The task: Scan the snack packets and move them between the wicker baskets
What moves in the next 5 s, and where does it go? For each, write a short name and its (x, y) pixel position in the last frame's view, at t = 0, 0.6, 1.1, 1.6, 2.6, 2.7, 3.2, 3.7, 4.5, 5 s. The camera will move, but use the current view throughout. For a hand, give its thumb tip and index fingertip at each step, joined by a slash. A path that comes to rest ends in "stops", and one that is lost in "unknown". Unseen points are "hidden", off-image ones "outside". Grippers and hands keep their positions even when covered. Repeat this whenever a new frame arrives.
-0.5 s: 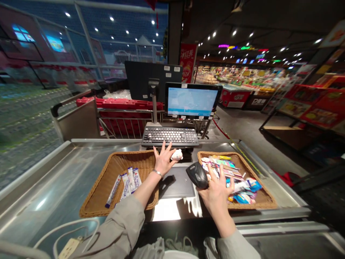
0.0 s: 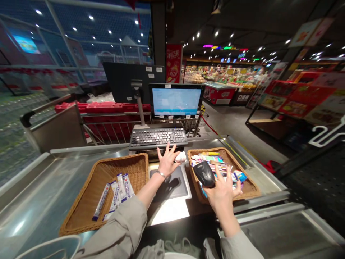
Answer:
black handheld barcode scanner: (204, 174) (222, 175) (228, 174) (227, 172) (197, 164) (193, 164) (178, 166) (171, 167) (176, 170) (176, 170)
white and blue egg-shaped snack: (181, 157) (195, 160) (200, 157) (195, 154) stops
left hand: (179, 162)/(180, 153) (194, 164)/(195, 156) (199, 160)/(200, 152) (198, 158)/(194, 147) (160, 166)/(157, 152) (154, 167)/(152, 155) (129, 177)/(128, 165) (119, 183)/(123, 171) (120, 183)/(123, 184) (119, 186)/(122, 187)
right hand: (205, 179)/(207, 175) (221, 179)/(224, 176) (228, 179)/(230, 176) (227, 176)/(229, 175) (196, 168)/(200, 164) (193, 168)/(196, 164) (177, 171)/(180, 167) (170, 172)/(174, 169) (174, 174)/(178, 172) (174, 174)/(179, 171)

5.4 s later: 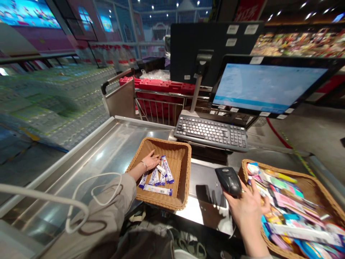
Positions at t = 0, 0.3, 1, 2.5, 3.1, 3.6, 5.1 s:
black handheld barcode scanner: (229, 181) (229, 181) (231, 182) (232, 194) (235, 195) (236, 196) (240, 193)
white and purple snack stick packet: (161, 169) (162, 169) (160, 166) (212, 167) (216, 166) (219, 163) (218, 160)
left hand: (157, 162)/(159, 164) (157, 162)/(158, 164) (155, 163)/(158, 162) (198, 163)/(199, 162) (201, 163)/(202, 162) (204, 162)/(205, 159) (203, 157)/(205, 155)
right hand: (227, 186)/(231, 182) (228, 187)/(231, 184) (231, 191)/(231, 186) (238, 207)/(235, 200) (241, 208)/(237, 199) (241, 208)/(238, 199) (246, 205)/(243, 196)

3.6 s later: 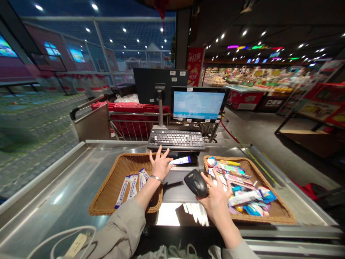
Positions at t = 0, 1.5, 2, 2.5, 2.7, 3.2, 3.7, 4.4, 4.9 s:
black handheld barcode scanner: (196, 183) (199, 180) (214, 180) (237, 187) (247, 190) (264, 199) (270, 201) (247, 184) (216, 173)
white and purple snack stick packet: (180, 160) (180, 159) (190, 160) (209, 166) (217, 167) (232, 168) (242, 167) (233, 166) hidden
left hand: (172, 164)/(173, 162) (171, 160)/(173, 158) (182, 161)/(183, 159) (200, 166)/(201, 164) (207, 167)/(208, 165) (223, 169)/(223, 167) (234, 169)/(234, 164) (217, 169)/(215, 153) (184, 173)/(182, 157)
right hand: (200, 192)/(197, 185) (203, 188)/(201, 182) (216, 186)/(216, 182) (235, 191)/(240, 188) (246, 195)/(249, 193) (264, 205)/(266, 203) (269, 206)/(269, 205) (245, 187)/(249, 183) (214, 177)/(219, 174)

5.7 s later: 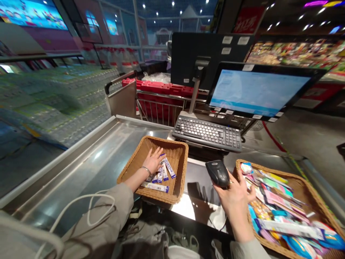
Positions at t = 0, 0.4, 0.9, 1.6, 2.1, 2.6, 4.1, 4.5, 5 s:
black handheld barcode scanner: (218, 173) (219, 176) (220, 178) (220, 178) (220, 178) (222, 178) (217, 184) stops
white and purple snack stick packet: (164, 171) (164, 171) (164, 171) (164, 169) (166, 165) (170, 159) (192, 157) (198, 157) (201, 158)
left hand: (162, 165)/(166, 155) (161, 165)/(165, 165) (161, 164)/(164, 165) (161, 164)/(162, 166) (160, 162)/(163, 161) (161, 159)/(162, 157) (181, 157)/(181, 156) (187, 158)/(186, 157) (190, 158)/(189, 156)
right hand: (217, 179)/(220, 177) (217, 181)/(220, 181) (217, 183)/(221, 185) (217, 183)/(221, 182) (218, 183)/(220, 181) (221, 186)/(222, 181) (221, 194)/(219, 187) stops

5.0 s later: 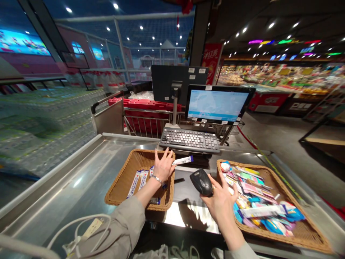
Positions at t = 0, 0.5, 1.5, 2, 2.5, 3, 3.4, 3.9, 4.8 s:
black handheld barcode scanner: (202, 182) (203, 183) (220, 185) (237, 190) (256, 199) (278, 212) (292, 220) (302, 227) (266, 197)
white and purple snack stick packet: (183, 160) (185, 160) (200, 161) (213, 165) (231, 168) (245, 174) (255, 177) (267, 184) (255, 175)
left hand: (176, 164)/(175, 162) (178, 163)/(177, 162) (191, 163)/(190, 162) (205, 165)/(203, 163) (220, 168)/(218, 167) (233, 173)/(231, 170) (242, 177)/(241, 174) (253, 183)/(250, 180) (231, 176)/(235, 162)
right hand: (206, 191)/(203, 186) (207, 192)/(204, 185) (222, 192)/(223, 183) (238, 197)/(239, 194) (254, 204)/(257, 205) (278, 217)/(279, 219) (292, 225)/(291, 226) (303, 233)/(302, 233) (265, 201)/(267, 199)

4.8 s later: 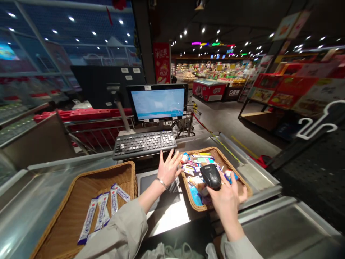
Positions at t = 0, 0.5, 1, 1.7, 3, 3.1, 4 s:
black handheld barcode scanner: (211, 176) (182, 173) (164, 176) (158, 180) (160, 182) (160, 182) (163, 182)
white and purple snack stick packet: (94, 235) (94, 235) (94, 235) (94, 235) (106, 210) (106, 206) (108, 204)
left hand: (185, 169)/(186, 155) (151, 175)/(149, 163) (118, 190)/(121, 178) (107, 217)/(111, 209) (112, 213)/(110, 211) (113, 208)/(112, 207) (110, 203)/(114, 204)
right hand: (209, 181)/(212, 177) (181, 178)/(185, 172) (164, 183)/(167, 178) (157, 187)/(162, 181) (158, 187)/(164, 184) (159, 188)/(164, 184) (162, 188)/(167, 184)

